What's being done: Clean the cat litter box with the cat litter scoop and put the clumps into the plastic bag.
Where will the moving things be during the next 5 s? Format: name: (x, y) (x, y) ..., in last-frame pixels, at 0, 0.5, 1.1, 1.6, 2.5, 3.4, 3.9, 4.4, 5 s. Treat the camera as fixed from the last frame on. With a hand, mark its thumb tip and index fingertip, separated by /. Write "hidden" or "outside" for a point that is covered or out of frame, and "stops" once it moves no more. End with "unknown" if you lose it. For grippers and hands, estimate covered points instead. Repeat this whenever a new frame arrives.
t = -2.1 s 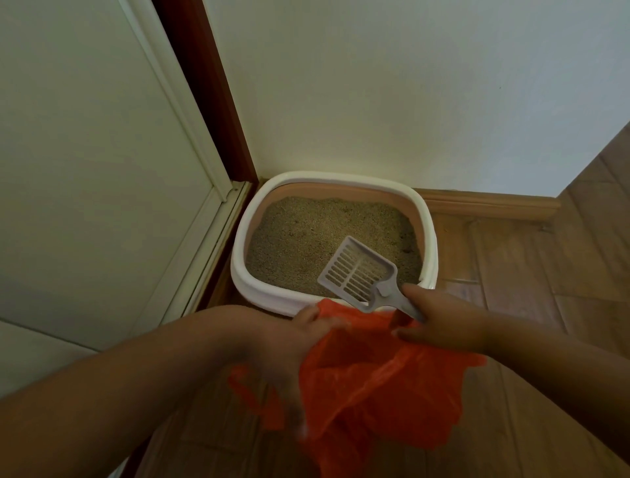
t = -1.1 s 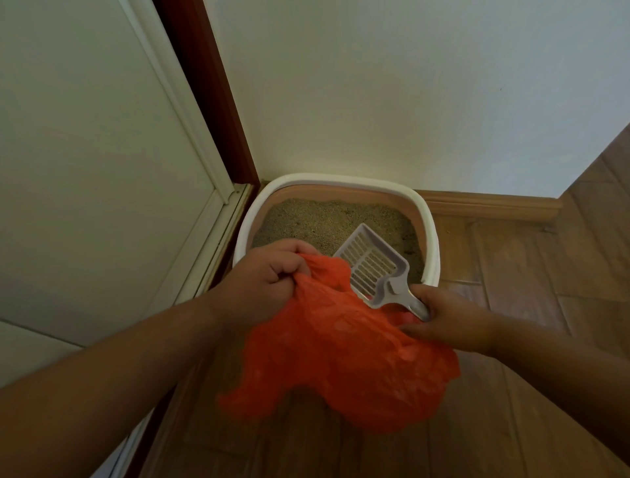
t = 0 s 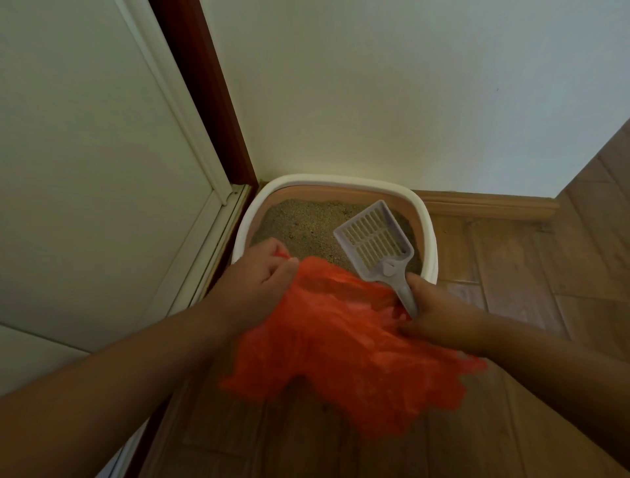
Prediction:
grey slotted litter scoop: (382, 253) (376, 268) (379, 270) (383, 285) (373, 281) (393, 252) (400, 275) (379, 288) (325, 281)
red plastic bag: (349, 345) (363, 370) (364, 369) (359, 366) (357, 363) (360, 364) (359, 364) (355, 363) (334, 356)
left hand: (303, 254)/(293, 285) (289, 373)/(316, 299) (295, 358)/(313, 301) (292, 355)/(307, 300) (286, 355)/(299, 303) (290, 356)/(304, 303) (289, 355)/(302, 305) (285, 357)/(300, 303) (276, 351)/(290, 297)
right hand: (394, 330)/(386, 290) (411, 313)/(408, 302) (404, 268)/(396, 254) (405, 284)/(401, 272) (391, 280)/(397, 278) (413, 251)/(406, 244) (421, 269)/(410, 260) (393, 291)/(395, 288) (335, 282)/(336, 278)

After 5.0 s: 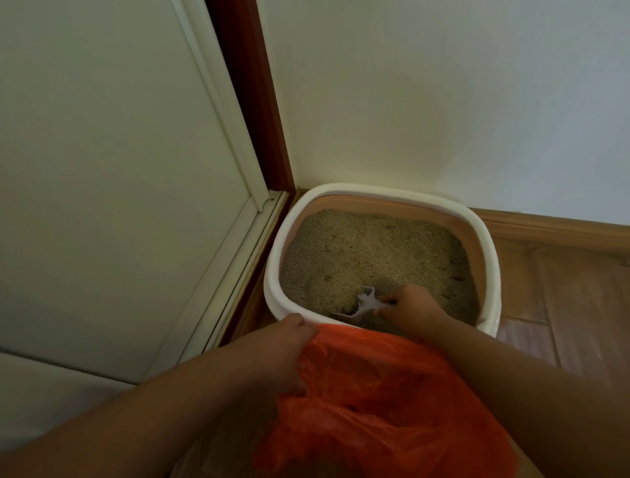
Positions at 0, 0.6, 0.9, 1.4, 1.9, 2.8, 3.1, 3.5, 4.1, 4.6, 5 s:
grey slotted litter scoop: (365, 305) (379, 262) (405, 273) (422, 287) (433, 290) (427, 372) (428, 388) (420, 386) (419, 383) (420, 329) (435, 293)
red plastic bag: (379, 402) (389, 401) (396, 406) (396, 417) (395, 419) (400, 427) (400, 427) (398, 425) (393, 422) (388, 406) (385, 400)
left hand: (312, 388)/(328, 324) (318, 377)/(328, 302) (337, 380)/(346, 299) (343, 388)/(354, 299) (339, 393)/(352, 301) (344, 403)/(354, 291) (348, 407)/(357, 290) (343, 405)/(351, 290) (336, 400)/(345, 290) (332, 392)/(333, 287) (331, 389)/(330, 286)
right hand: (377, 308)/(377, 302) (404, 284)/(406, 270) (439, 299)/(437, 282) (461, 313)/(458, 292) (475, 317)/(469, 298) (481, 376)/(462, 357) (470, 379)/(444, 366) (466, 375)/(443, 365) (470, 380)/(449, 366) (477, 344)/(467, 334) (491, 322)/(482, 308)

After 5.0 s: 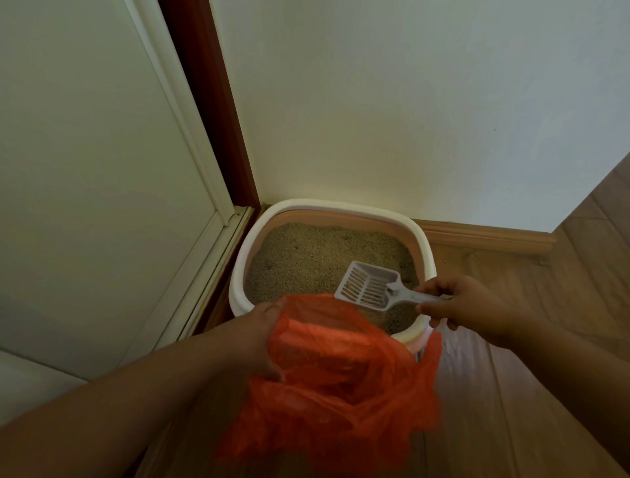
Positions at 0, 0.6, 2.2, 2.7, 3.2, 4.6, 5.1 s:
grey slotted litter scoop: (378, 289) (388, 271) (369, 300) (381, 286) (391, 276) (395, 289) (386, 259)
red plastic bag: (337, 384) (342, 384) (298, 368) (309, 361) (319, 352) (321, 361) (323, 352)
left hand: (289, 378)/(288, 288) (296, 377)/(297, 287) (270, 368)/(277, 293) (275, 362)/(273, 284) (277, 363)/(280, 285) (282, 366)/(283, 283) (282, 364)/(283, 283)
right hand: (422, 310)/(415, 299) (418, 283)/(418, 272) (347, 310)/(356, 304) unknown

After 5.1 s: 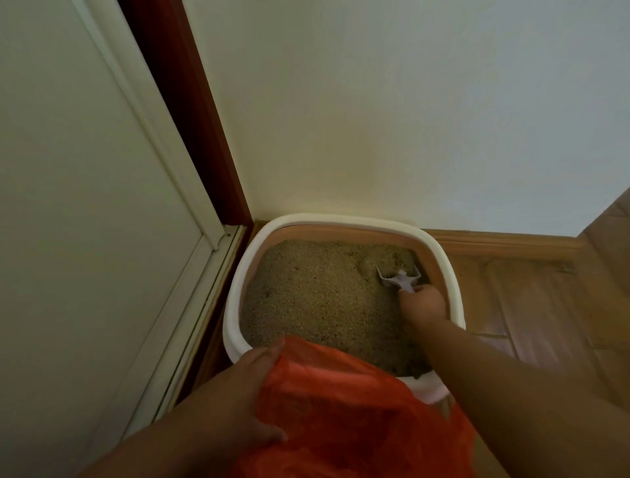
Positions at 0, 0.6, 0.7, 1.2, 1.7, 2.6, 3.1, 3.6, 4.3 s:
grey slotted litter scoop: (400, 278) (388, 261) (383, 261) (380, 288) (398, 303) (390, 307) (402, 301) (418, 295) (383, 385)
red plastic bag: (345, 416) (343, 412) (345, 416) (358, 441) (360, 454) (362, 459) (363, 464) (367, 459) outside
left hand: (295, 437)/(288, 326) (296, 436)/(292, 330) (296, 435)/(288, 328) (300, 442)/(293, 329) (310, 449)/(305, 331) (306, 448)/(303, 330) (310, 447)/(311, 329) (316, 444)/(315, 326) (303, 463)/(296, 327)
right hand: (406, 291)/(408, 294) (392, 284)/(398, 286) (392, 282)/(397, 285) (399, 315)/(407, 316) (424, 333)/(431, 330) (425, 338)/(431, 333) (438, 336)/(444, 330) (451, 329)/(457, 325) (451, 396)/(442, 377)

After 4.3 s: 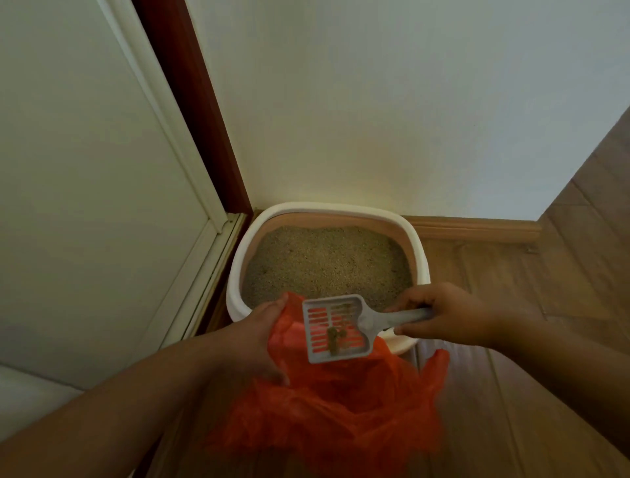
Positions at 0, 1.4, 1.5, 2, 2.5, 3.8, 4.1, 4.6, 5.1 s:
grey slotted litter scoop: (350, 325) (360, 284) (376, 283) (379, 294) (354, 294) (277, 267) (277, 267) (310, 267) (319, 268)
red plastic bag: (335, 394) (327, 392) (325, 392) (324, 391) (323, 385) (289, 355) (283, 359) (300, 359) (304, 360)
left hand: (287, 381)/(284, 286) (275, 379)/(281, 302) (276, 379)/(281, 304) (269, 378)/(279, 319) (267, 376)/(274, 316) (258, 349)/(261, 296) (256, 352)/(260, 296) (263, 355)/(267, 295) (267, 351)/(270, 295)
right hand: (400, 330)/(396, 318) (405, 299)/(401, 292) (409, 294)/(408, 286) (397, 293)/(404, 294) (370, 298)/(377, 296) (295, 274)/(297, 267) (296, 286)/(299, 277) (333, 283)/(333, 277) (338, 277)/(340, 276)

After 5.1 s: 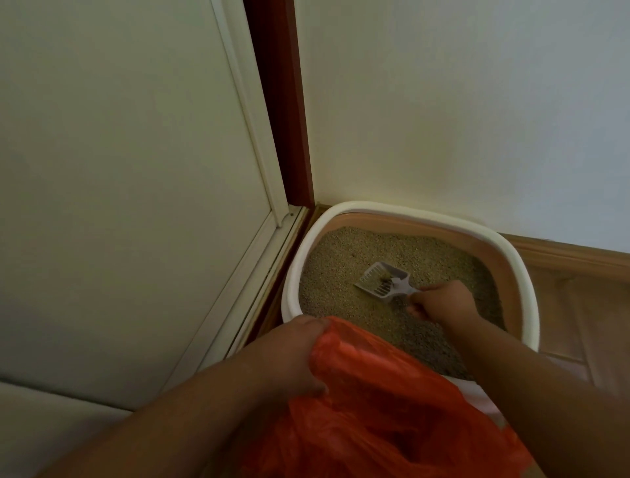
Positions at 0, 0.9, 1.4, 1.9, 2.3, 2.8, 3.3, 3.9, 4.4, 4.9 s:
grey slotted litter scoop: (391, 284) (377, 256) (407, 287) (414, 310) (384, 290) (344, 261) (366, 248) (466, 284) (508, 290) (498, 297)
red plastic bag: (379, 409) (374, 392) (394, 427) (393, 430) (386, 420) (356, 392) (374, 400) (418, 471) outside (425, 476)
left hand: (333, 388)/(339, 315) (330, 385)/(339, 313) (341, 410)/(352, 327) (333, 409)/(343, 327) (324, 401)/(333, 322) (324, 386)/(334, 315) (326, 396)/(336, 322) (352, 451)/(370, 367) (370, 441)/(384, 350) (377, 426)/(388, 346)
right hand: (414, 300)/(415, 298) (399, 282)/(403, 275) (442, 316)/(441, 304) (450, 330)/(447, 324) (412, 304)/(410, 313) (360, 270)/(361, 278) (389, 278)/(392, 270) (506, 318)/(504, 307) (559, 329)/(555, 311) (555, 335)/(546, 316)

